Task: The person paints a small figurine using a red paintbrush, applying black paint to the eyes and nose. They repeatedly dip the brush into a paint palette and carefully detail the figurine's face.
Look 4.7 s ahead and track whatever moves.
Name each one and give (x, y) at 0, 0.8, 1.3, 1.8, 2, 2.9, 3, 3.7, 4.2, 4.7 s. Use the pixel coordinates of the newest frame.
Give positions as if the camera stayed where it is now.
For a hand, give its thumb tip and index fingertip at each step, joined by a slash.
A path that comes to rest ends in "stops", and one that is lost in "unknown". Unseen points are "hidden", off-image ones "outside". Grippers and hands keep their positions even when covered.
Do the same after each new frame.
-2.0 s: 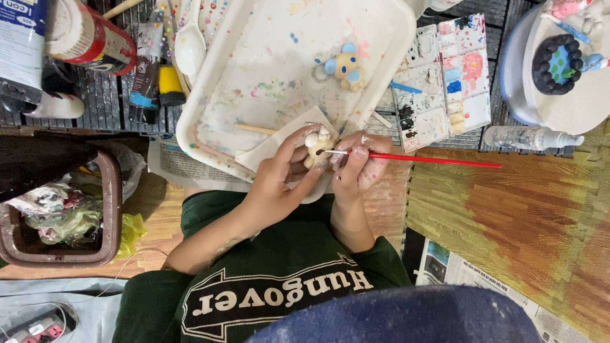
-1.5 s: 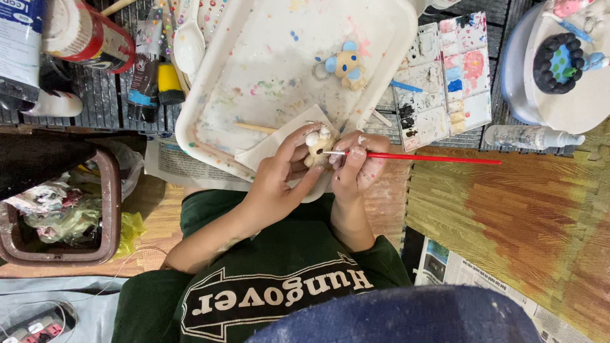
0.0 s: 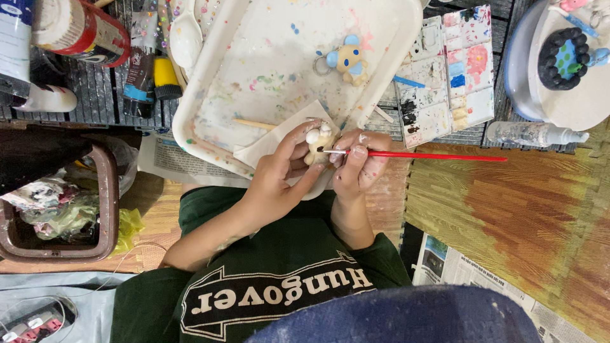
left hand: (321, 169)/(315, 119) (321, 169)/(316, 120) (321, 169)/(318, 120) (322, 169)/(317, 120) (323, 169)/(318, 120) (323, 169)/(318, 120) (321, 168)/(316, 119) (288, 144)/(294, 110) (264, 138)/(305, 111) (284, 152)/(296, 108)
right hand: (359, 148)/(359, 142) (358, 147)/(359, 140) (361, 145)/(360, 139) (364, 145)/(361, 141) (363, 145)/(359, 141) (364, 144)/(362, 141) (370, 142)/(368, 139) (351, 148)/(359, 147) (358, 159)/(360, 150) (335, 159)/(336, 151)

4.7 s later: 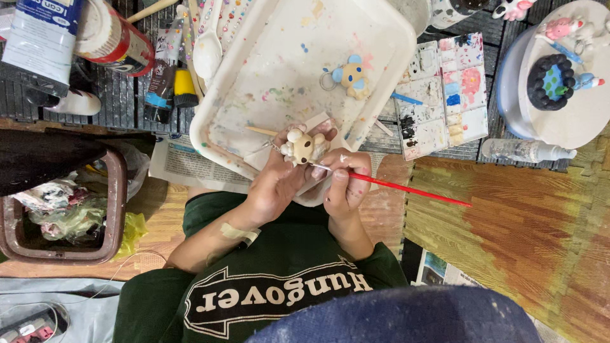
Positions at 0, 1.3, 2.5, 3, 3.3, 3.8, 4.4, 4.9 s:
left hand: (293, 161)/(305, 122) (298, 166)/(304, 121) (298, 166)/(304, 122) (298, 164)/(303, 121) (297, 165)/(305, 122) (294, 169)/(289, 119) (255, 165)/(246, 122) (265, 162)/(254, 122)
right hand: (340, 170)/(341, 162) (335, 166)/(337, 157) (338, 165)/(337, 156) (338, 165)/(338, 155) (342, 166)/(339, 157) (371, 161)/(364, 157) (335, 153)/(338, 151) (341, 152)/(345, 151)

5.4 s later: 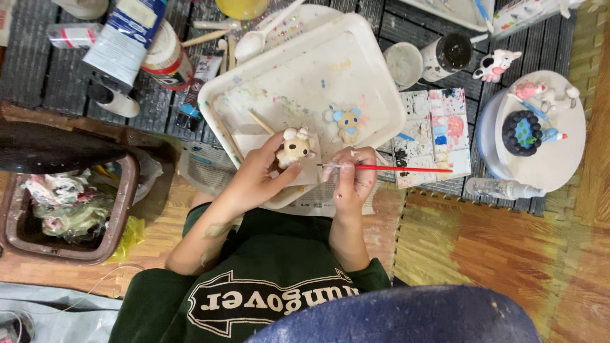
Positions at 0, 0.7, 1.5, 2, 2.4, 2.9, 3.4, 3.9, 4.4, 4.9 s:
left hand: (298, 169)/(298, 134) (303, 181)/(306, 138) (304, 180)/(305, 140) stops
right hand: (346, 162)/(349, 160) (334, 169)/(337, 162) (329, 167)/(332, 162) (330, 167)/(333, 162) (332, 166)/(331, 164) (352, 169)/(348, 164) (343, 175)/(340, 168) (339, 173)/(337, 169) stops

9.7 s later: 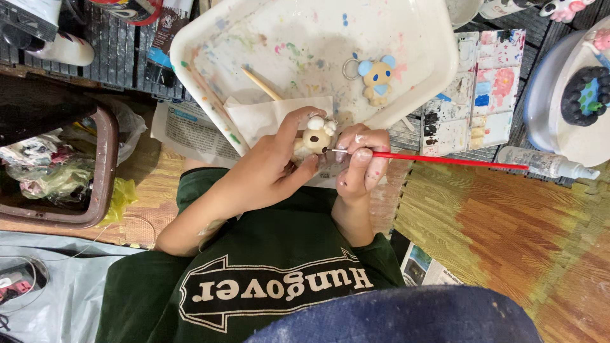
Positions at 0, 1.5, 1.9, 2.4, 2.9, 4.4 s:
left hand: (316, 163)/(318, 109) (315, 164)/(315, 110) (306, 133)/(312, 96) (329, 124)/(336, 89) (337, 136)/(347, 109) (341, 144)/(339, 97)
right hand: (362, 153)/(356, 143) (377, 147)/(366, 140) (395, 107)/(397, 102) (410, 103)/(415, 100) (477, 166)/(477, 166) (450, 160)/(452, 160)

